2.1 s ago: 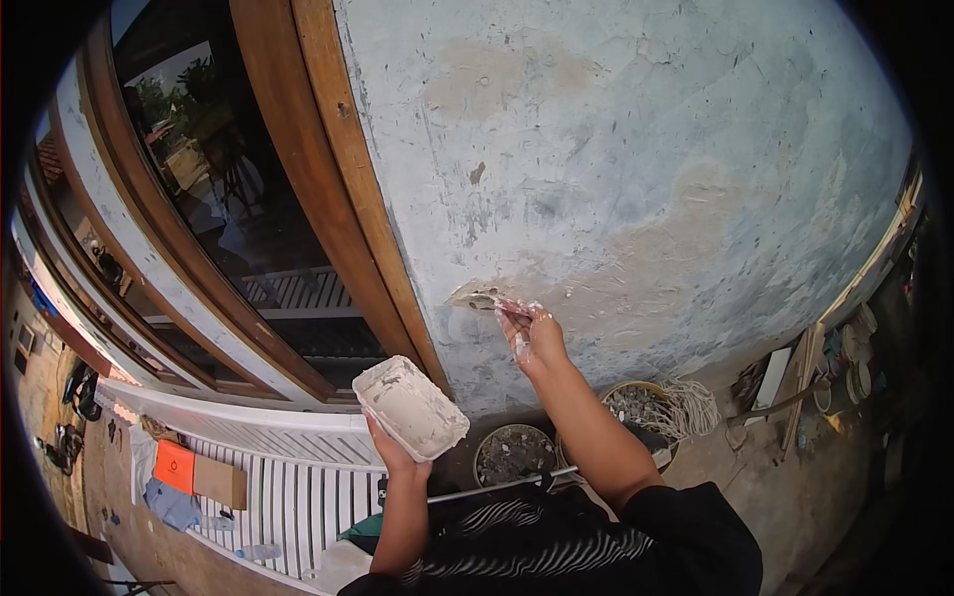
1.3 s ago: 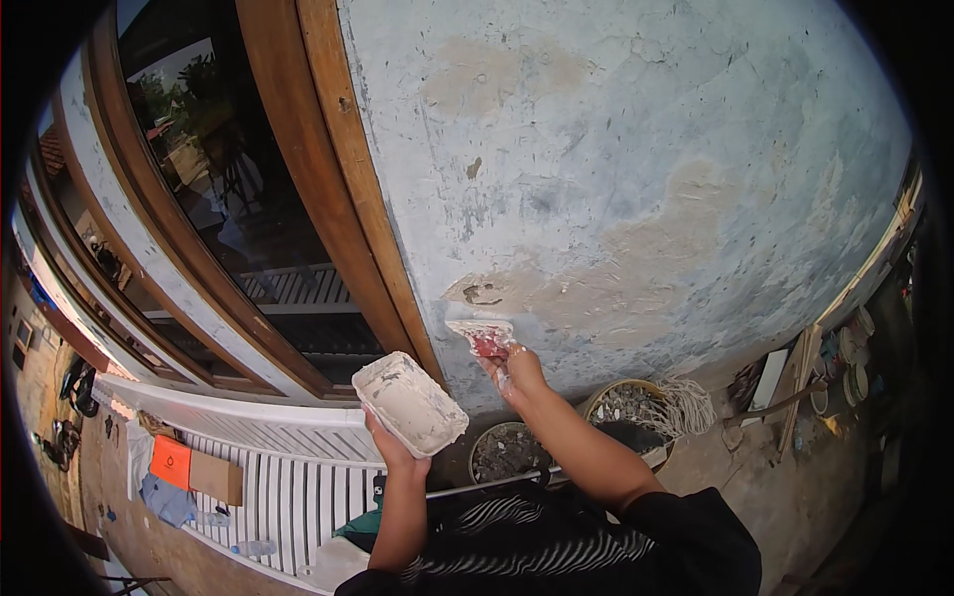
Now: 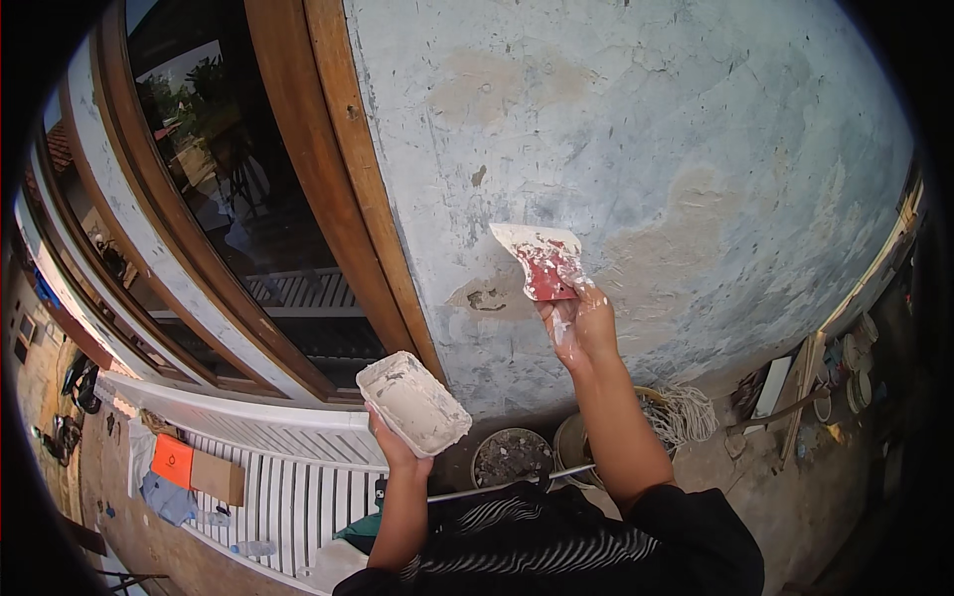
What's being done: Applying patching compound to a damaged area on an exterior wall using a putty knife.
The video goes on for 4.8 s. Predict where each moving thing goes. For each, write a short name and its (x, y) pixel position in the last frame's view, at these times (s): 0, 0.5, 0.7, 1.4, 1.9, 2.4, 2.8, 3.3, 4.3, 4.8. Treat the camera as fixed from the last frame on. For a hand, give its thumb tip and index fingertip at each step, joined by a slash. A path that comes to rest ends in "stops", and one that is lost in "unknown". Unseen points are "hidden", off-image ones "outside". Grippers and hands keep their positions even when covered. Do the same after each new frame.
red putty knife: (544, 259) (490, 295) (506, 293) (523, 309) (511, 284) (492, 328) (537, 303) (530, 294) (511, 330) (513, 341)
right hand: (563, 271)/(547, 261) (516, 294)/(497, 289) (528, 303)/(510, 294) (531, 327)/(521, 317) (533, 286)/(515, 280) (509, 331)/(493, 329) (559, 308)/(542, 299) (552, 298)/(536, 291) (519, 336)/(519, 327) (524, 334)/(518, 330)

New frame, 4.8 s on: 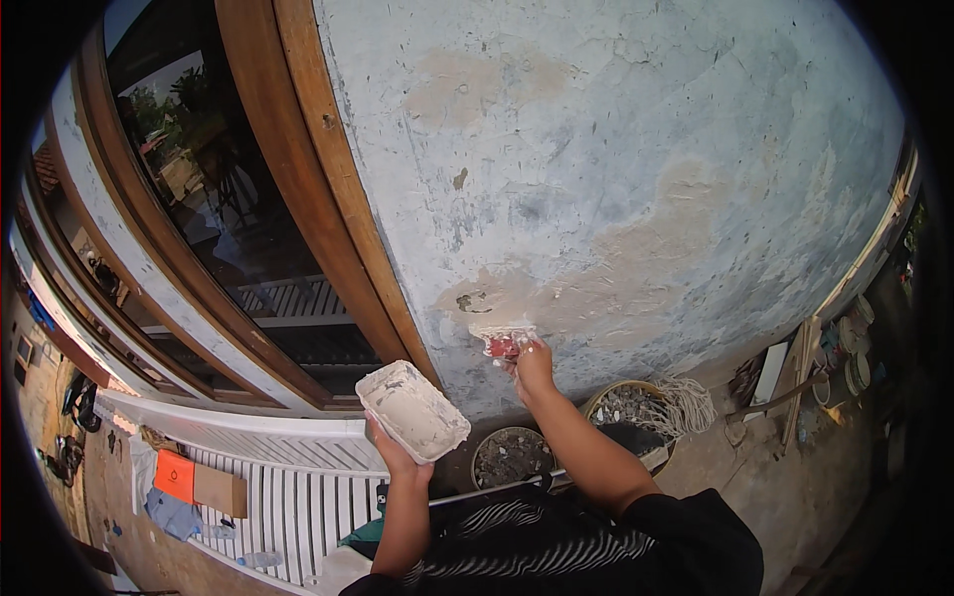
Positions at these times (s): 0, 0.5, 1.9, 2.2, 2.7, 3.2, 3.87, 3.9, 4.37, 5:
red putty knife: (504, 341) (488, 286) (502, 329) (508, 360) (478, 283) (503, 361) (492, 321) (497, 328) (489, 321) (504, 356)
right hand: (515, 334)/(509, 330) (511, 289)/(505, 276) (512, 334)/(511, 327) (512, 355)/(509, 350) (492, 289)/(490, 275) (511, 358)/(509, 350) (503, 327)/(504, 317) (508, 335)/(508, 326) (495, 307)/(492, 299) (511, 360)/(510, 353)

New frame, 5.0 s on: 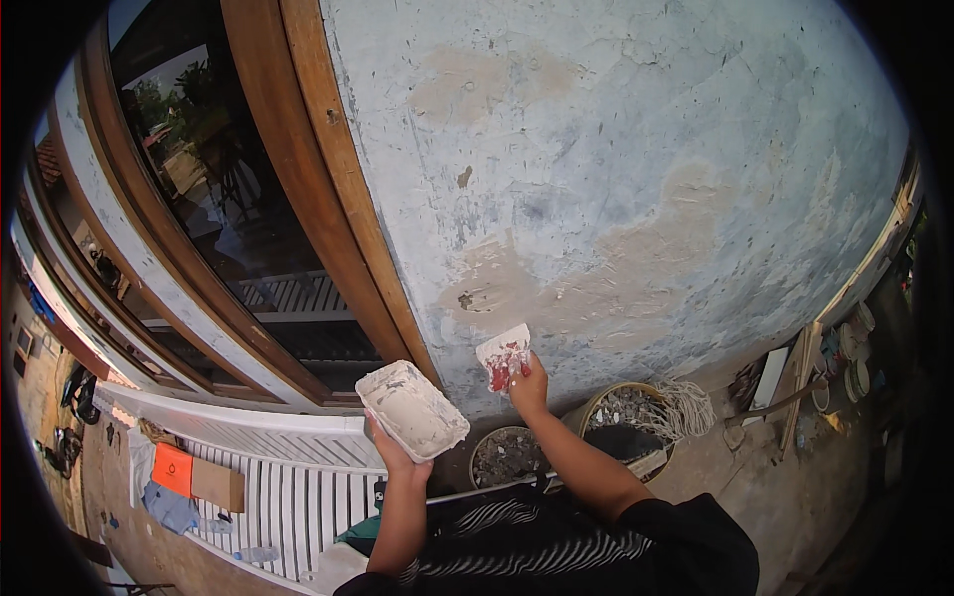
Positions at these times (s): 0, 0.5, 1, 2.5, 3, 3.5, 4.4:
red putty knife: (505, 356) (473, 293) (496, 343) (499, 303) (509, 336) (512, 333) (511, 367)
right hand: (512, 360)/(512, 353) (490, 293)/(487, 282) (506, 349)/(504, 342) (515, 294)/(506, 289) (524, 331)/(518, 320) (526, 333)/(523, 319) (519, 368)/(517, 358)

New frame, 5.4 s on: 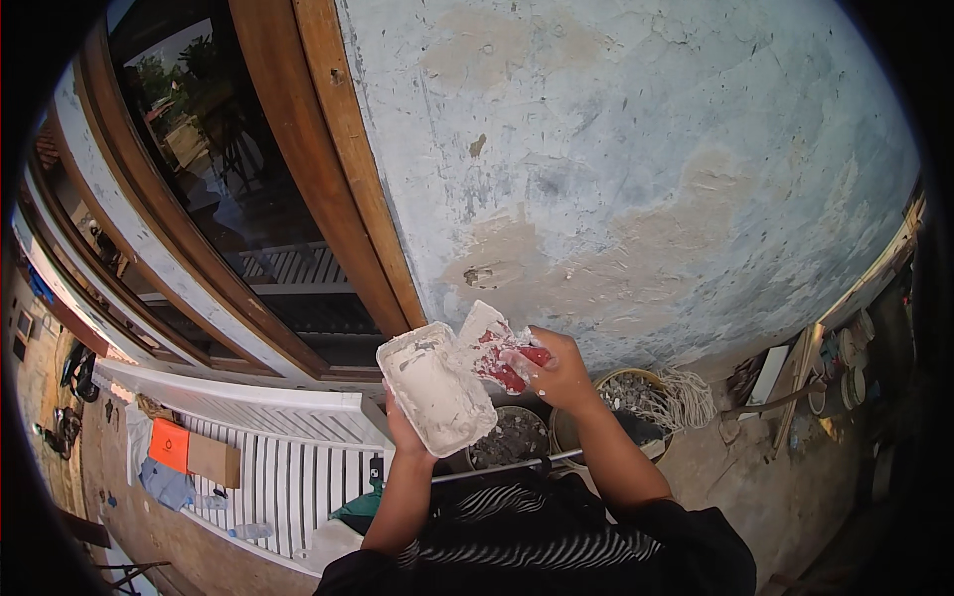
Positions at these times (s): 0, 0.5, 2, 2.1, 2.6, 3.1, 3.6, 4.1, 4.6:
white rectangular tub of patching compound: (435, 389) hidden (458, 407) (458, 408) (455, 399) (440, 386) (427, 374) stops
red putty knife: (499, 350) (484, 345) (455, 336) (456, 336) (459, 383) (468, 380) (485, 367) (499, 363) (507, 373)
right hand: (506, 357)/(511, 351) (488, 360)/(498, 353) (478, 319)/(468, 297) (477, 321)/(467, 299) (487, 367)/(478, 354) (492, 375)/(490, 357) (502, 368)/(496, 351) (512, 381)/(517, 358) (525, 386)/(528, 360)

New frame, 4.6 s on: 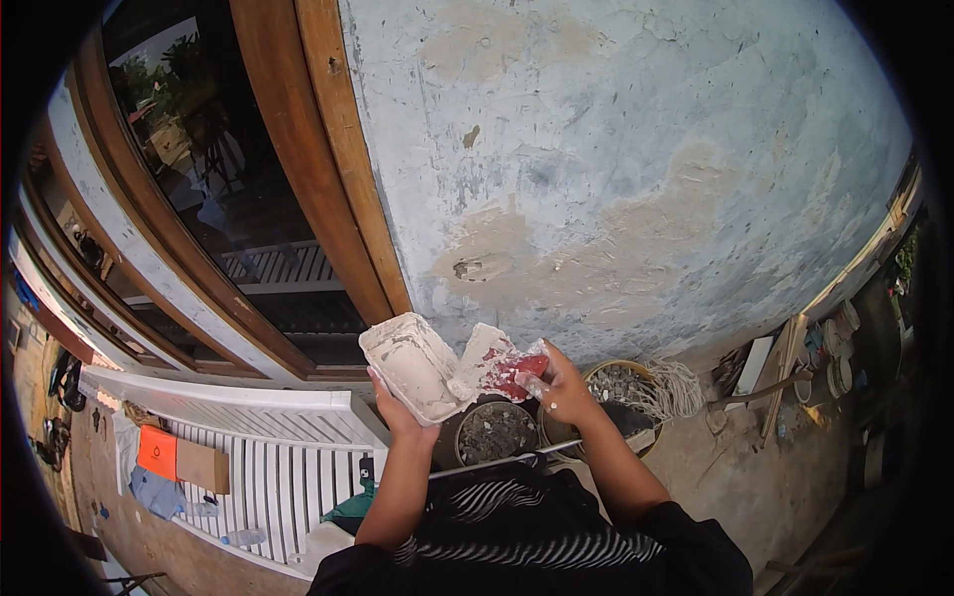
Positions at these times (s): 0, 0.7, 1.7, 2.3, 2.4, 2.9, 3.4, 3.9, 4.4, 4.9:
red putty knife: (499, 365) (508, 357) (516, 339) (498, 269) (501, 272) (492, 291) (505, 314) (506, 277) (502, 322) (520, 280)
right hand: (518, 378)/(519, 352) (526, 369)/(531, 348) (534, 358)/(522, 344) (528, 276)/(511, 269) (537, 282)/(520, 274) (507, 300)/(490, 293) (520, 322)/(507, 313) (537, 280)/(522, 279) (522, 318)/(508, 311) (537, 291)/(521, 283)

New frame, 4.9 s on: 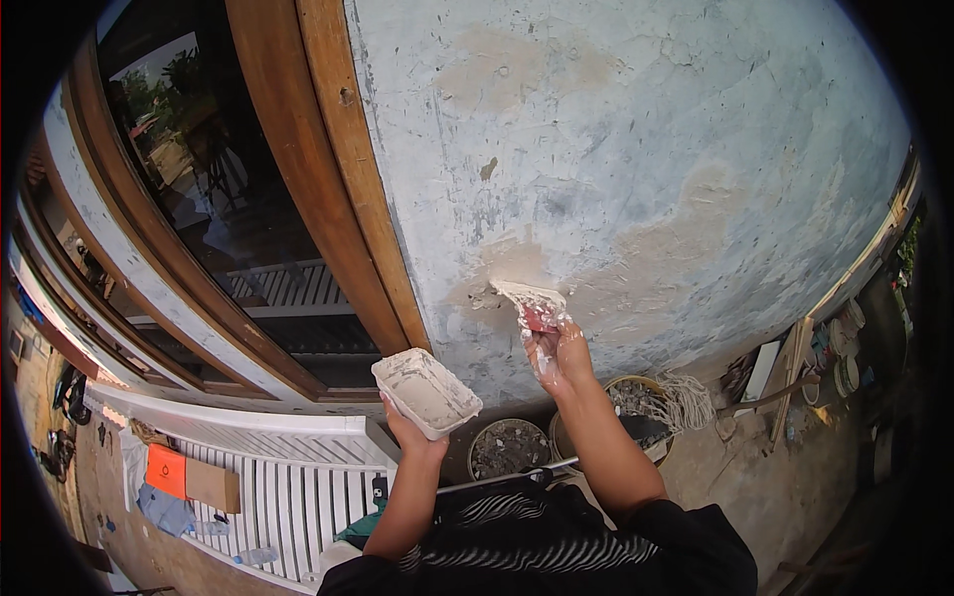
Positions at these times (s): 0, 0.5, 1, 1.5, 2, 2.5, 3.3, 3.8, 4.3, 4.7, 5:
red putty knife: (535, 305) (522, 316) (521, 341) (534, 315) (522, 317) (511, 341) (503, 297) (502, 339) (510, 354) (507, 320) (520, 362)
right hand: (552, 315)/(536, 308) (539, 319)/(528, 314) (532, 349)/(522, 339) (544, 325)/(535, 318) (536, 322)/(524, 314) (529, 342)/(515, 336) (507, 308)/(509, 296) (509, 345)/(507, 333) (515, 358)/(513, 350) (510, 326)/(512, 317) (524, 365)/(521, 357)

